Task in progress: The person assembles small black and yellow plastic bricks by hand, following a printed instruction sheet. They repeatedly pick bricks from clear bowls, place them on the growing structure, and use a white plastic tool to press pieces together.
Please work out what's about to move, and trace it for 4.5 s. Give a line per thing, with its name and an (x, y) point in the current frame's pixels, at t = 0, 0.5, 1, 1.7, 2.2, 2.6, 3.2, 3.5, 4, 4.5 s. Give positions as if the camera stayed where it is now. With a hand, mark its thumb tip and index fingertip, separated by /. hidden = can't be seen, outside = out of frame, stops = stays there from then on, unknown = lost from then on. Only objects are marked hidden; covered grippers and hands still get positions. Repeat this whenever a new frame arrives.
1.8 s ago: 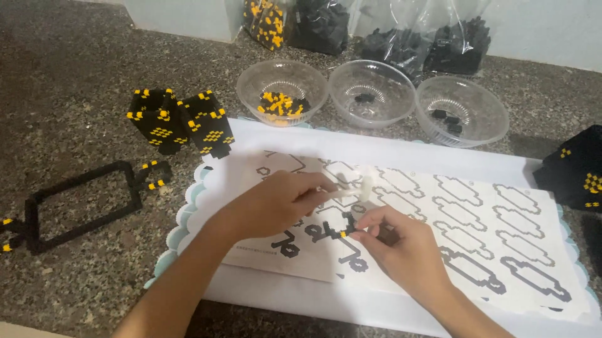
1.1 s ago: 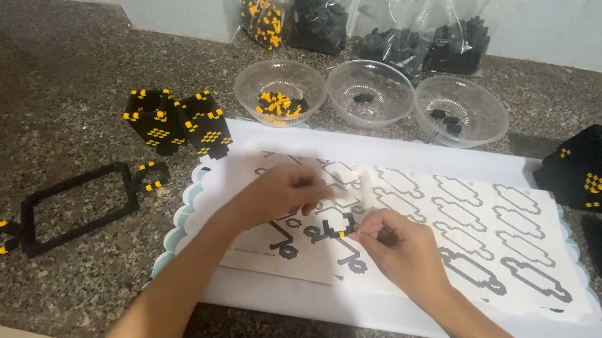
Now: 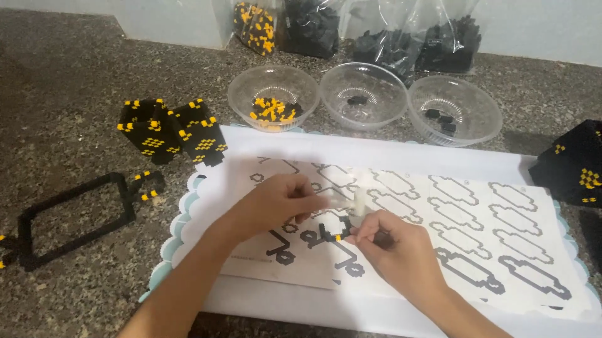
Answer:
small white plastic mallet: (353, 202) (340, 199) (338, 225) (352, 212) (352, 205) (325, 222) (337, 224) (305, 164) (279, 185) (272, 187)
small black and yellow brick ring assembly: (337, 231) (338, 231) (334, 234) (337, 230) (336, 231) (339, 231) (335, 234) (337, 232) (341, 231) (357, 215)
left hand: (330, 201)/(306, 211) (310, 196)/(291, 205) (314, 219)/(285, 217) (323, 206)/(301, 211) (327, 203)/(303, 210) (302, 216)/(273, 212) (314, 217)/(287, 219) (285, 163)/(267, 179) (257, 184)/(247, 188) (347, 224)/(340, 230)
right hand: (355, 238)/(364, 246) (354, 238)/(371, 246) (354, 238)/(367, 245) (352, 241)/(374, 245) (352, 238)/(375, 246) (353, 240)/(376, 245) (354, 240)/(376, 246) (352, 241)/(374, 246) (347, 242)/(351, 218) (371, 221)/(376, 200)

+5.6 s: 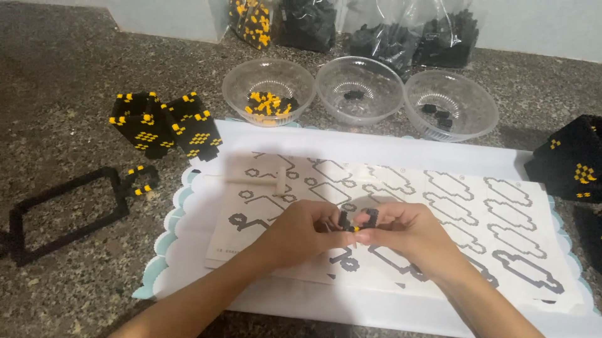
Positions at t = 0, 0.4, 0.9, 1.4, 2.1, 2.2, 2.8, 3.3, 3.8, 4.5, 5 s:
small black brick: hidden hidden hidden hidden hidden hidden hidden hidden (389, 180) (381, 236) (400, 210)
left hand: (356, 238)/(325, 242) (355, 236)/(328, 239) (354, 234)/(325, 237) (357, 228)/(344, 234) (344, 228)/(345, 219) (343, 225)/(346, 204) (341, 236)/(347, 210) (347, 223)/(351, 211) (363, 223)/(353, 183) (379, 245)/(379, 220) (392, 219)/(390, 210)
right hand: (358, 235)/(359, 230) (359, 234)/(357, 221) (360, 234)/(357, 219) (366, 220)/(356, 213) (363, 219)/(360, 215) (365, 217)/(361, 216) (452, 110)/(440, 111) (448, 100)/(443, 110) (394, 185)/(392, 165) (382, 233)/(395, 223) (409, 215)/(416, 200)

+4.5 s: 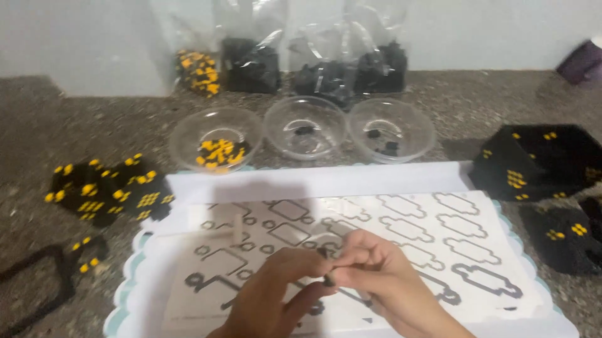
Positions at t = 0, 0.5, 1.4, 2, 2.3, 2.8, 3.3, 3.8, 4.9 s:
small black brick: (328, 280) (341, 251) (281, 213) (245, 191) (253, 195) (260, 198) (258, 199) (270, 209) (309, 246)
left hand: (326, 291)/(319, 266) (336, 261)/(330, 253) (324, 257)/(334, 245) (235, 193)/(251, 188) (244, 200)/(259, 191) (251, 202)/(265, 194) (250, 203)/(264, 196) (265, 214)/(273, 208) (298, 244)/(304, 247)
right hand: (332, 274)/(344, 261) (355, 252)/(360, 235) (329, 256)/(332, 235) (309, 269)/(309, 234) (320, 259)/(318, 242) (323, 254)/(318, 238) (320, 258)/(315, 235) (324, 250)/(317, 238) (320, 253)/(315, 236)

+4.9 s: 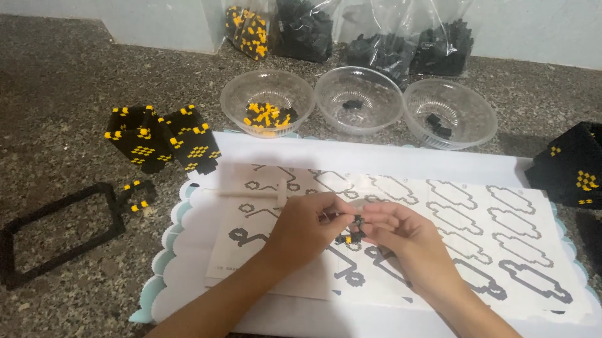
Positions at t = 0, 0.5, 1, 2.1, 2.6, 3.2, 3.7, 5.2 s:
small white plastic mallet: (266, 193) (266, 193) (266, 193) (266, 193) (281, 192) (279, 189) (362, 203) (340, 210)
left hand: (346, 216)/(351, 220) (345, 216)/(347, 220) (345, 218)/(348, 219) (350, 226)/(357, 219) (282, 192)/(287, 178) (271, 189)/(263, 207) (323, 208)/(329, 213) (312, 211)/(301, 218)
right hand: (365, 228)/(361, 212) (366, 230)/(361, 212) (367, 232)/(360, 210) (359, 232)/(348, 211) (366, 230)/(358, 210) (355, 235)/(352, 219) (352, 239)/(359, 228) (355, 237)/(354, 210)

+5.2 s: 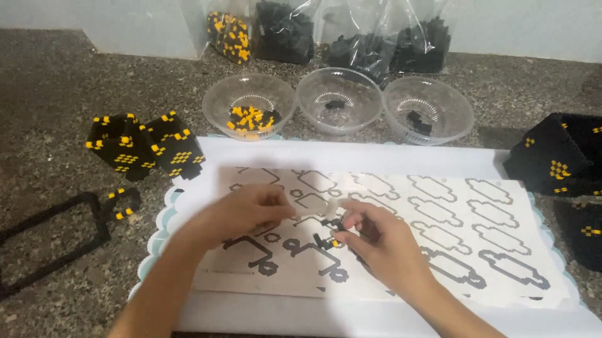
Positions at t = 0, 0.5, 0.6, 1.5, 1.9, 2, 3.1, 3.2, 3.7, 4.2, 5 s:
small white plastic mallet: (324, 209) (334, 208) (335, 211) (335, 230) (318, 230) (314, 224) (331, 219) (327, 223) (328, 219) (312, 199) (329, 235)
left hand: (295, 212)/(285, 220) (300, 210)/(286, 221) (300, 217)/(293, 222) (307, 225)/(289, 242) (289, 226)/(280, 237) (283, 221)/(275, 234) (300, 214)/(295, 231) (297, 218)/(289, 231) (297, 214)/(292, 233) (285, 196)/(277, 214) (300, 228)/(268, 237)
right hand: (338, 235)/(338, 209) (338, 234)/(339, 214) (338, 235)/(338, 206) (329, 248)/(338, 203) (330, 251)/(332, 207) (328, 251)/(327, 217) (331, 246)/(337, 204) (332, 245)/(337, 203) (332, 245)/(337, 204) (331, 245)/(330, 208) (335, 249)/(335, 205)

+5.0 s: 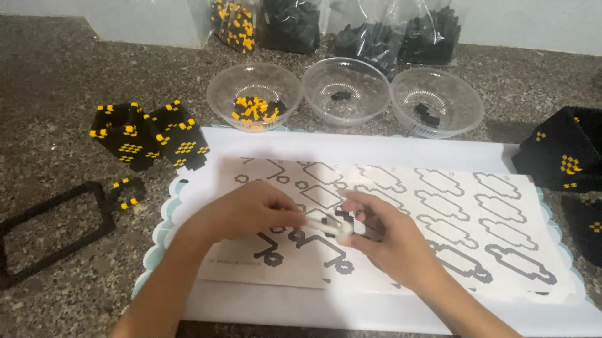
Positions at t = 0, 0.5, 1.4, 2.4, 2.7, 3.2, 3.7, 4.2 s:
small white plastic mallet: (336, 227) (343, 218) (345, 211) (354, 214) (320, 210) (330, 219) (350, 215) (342, 203)
left hand: (306, 220)/(274, 229) (312, 210)/(304, 227) (315, 207)/(305, 226) (315, 205)/(314, 223) (285, 201)/(284, 221) (300, 209)/(292, 227) (313, 210)/(311, 224) (297, 203)/(307, 214)
right hand: (341, 242)/(341, 198) (342, 242)/(343, 196) (343, 242)/(352, 187) stops

